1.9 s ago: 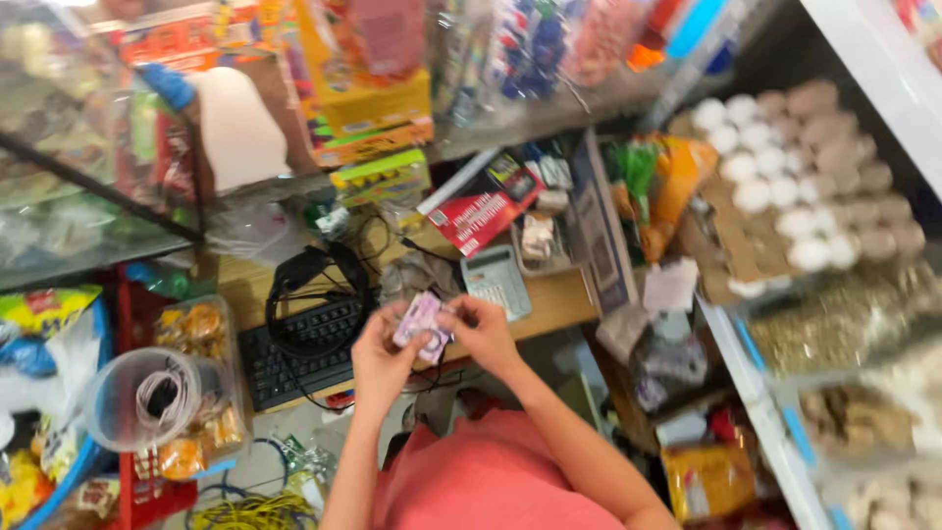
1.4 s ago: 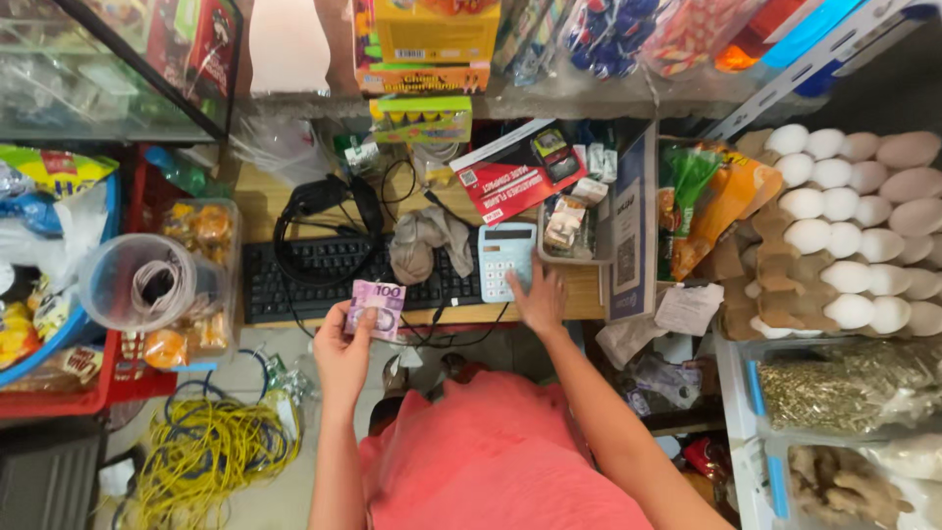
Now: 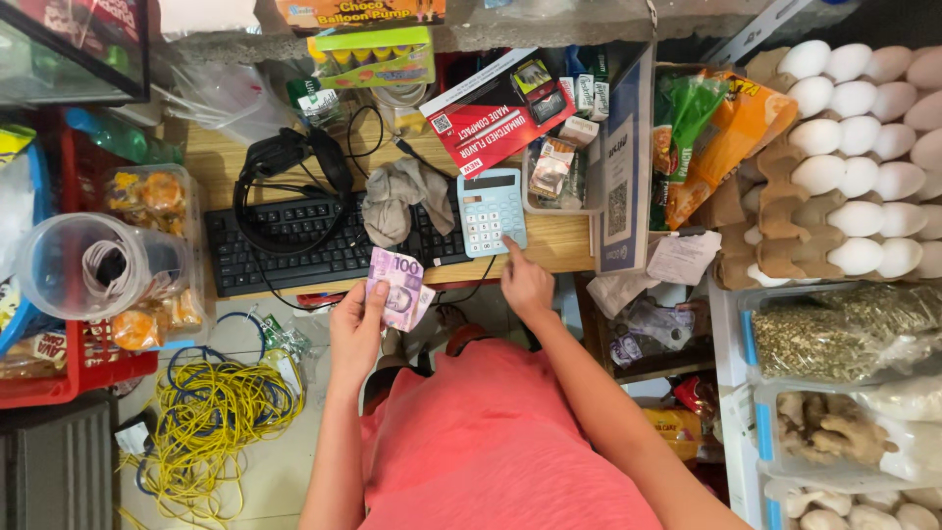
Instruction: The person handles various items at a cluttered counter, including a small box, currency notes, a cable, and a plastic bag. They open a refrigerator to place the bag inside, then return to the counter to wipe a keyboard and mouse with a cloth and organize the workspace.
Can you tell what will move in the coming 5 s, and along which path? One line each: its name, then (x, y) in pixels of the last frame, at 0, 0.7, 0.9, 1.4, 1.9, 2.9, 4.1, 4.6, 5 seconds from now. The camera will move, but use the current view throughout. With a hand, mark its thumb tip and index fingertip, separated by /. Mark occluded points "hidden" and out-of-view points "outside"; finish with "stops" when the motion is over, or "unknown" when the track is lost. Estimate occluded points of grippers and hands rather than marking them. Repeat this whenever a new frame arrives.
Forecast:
purple 100-peso banknote: (397, 287) (432, 298) (469, 312) (560, 318) (616, 281) (618, 307) stops
left hand: (383, 285)/(396, 290) (425, 298)/(420, 299) (470, 309)/(457, 310) (573, 316)/(573, 308) (615, 285)/(617, 272) (632, 276)/(629, 272) stops
right hand: (505, 266)/(502, 233) (504, 268)/(501, 255) (490, 309)/(479, 299) (637, 341)/(635, 337) (634, 253)/(641, 243) (636, 307)/(645, 304) (637, 293)/(639, 276) (630, 300)/(630, 291) (629, 295)/(636, 290)

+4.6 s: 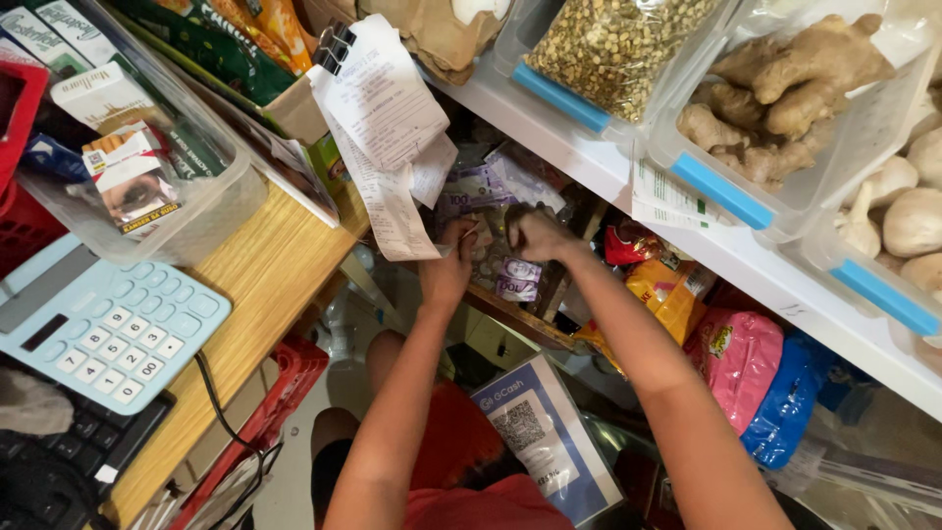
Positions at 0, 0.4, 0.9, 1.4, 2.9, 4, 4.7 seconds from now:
right hand: (526, 252)/(514, 243) (518, 248)/(518, 236) (530, 259)/(535, 226) (524, 248)/(534, 233) outside unknown

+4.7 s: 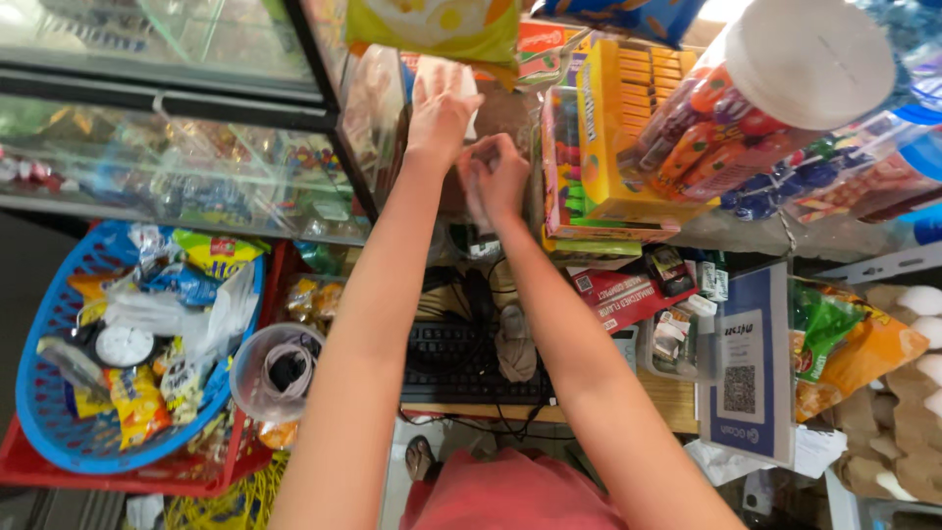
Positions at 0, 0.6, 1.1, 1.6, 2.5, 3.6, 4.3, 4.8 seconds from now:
orange banknote: (477, 194) (498, 185) (519, 176) (519, 176) hidden hidden hidden hidden
gray cloth: (514, 336) (514, 336) (537, 321) (640, 327) (540, 345) (555, 402) (582, 367) outside
black wired headset: (459, 302) (459, 302) (459, 302) (459, 302) (467, 352) (433, 334) (311, 419) (418, 355)
left hand: (468, 113)/(486, 94) (416, 359)/(413, 337) (474, 382)/(474, 374) (473, 367)/(470, 354) (519, 448)/(521, 426) (418, 420)/(415, 405) outside (426, 454)/(423, 462)
right hand: (476, 157)/(481, 149) (475, 153)/(471, 140) (551, 346)/(553, 327) (733, 337)/(678, 309) (544, 315)/(528, 307) (547, 398)/(538, 372) (575, 316)/(569, 310) (465, 468)/(459, 451)

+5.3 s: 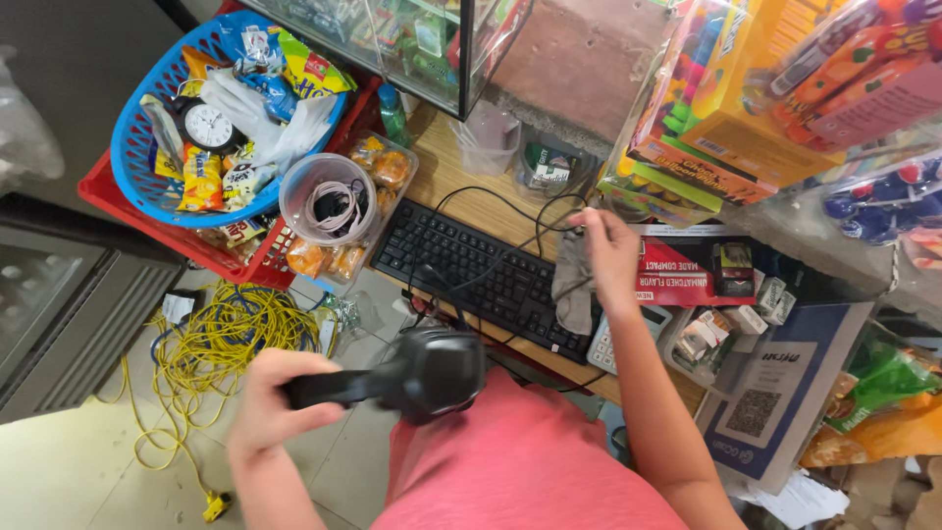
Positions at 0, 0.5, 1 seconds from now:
black wired headset: (415, 377) (445, 394) (356, 331)
left hand: (337, 415)/(334, 380) (366, 413)/(376, 376) (175, 316)/(252, 295)
right hand: (589, 213)/(573, 223) (507, 245)/(488, 256) (510, 310)/(467, 315)

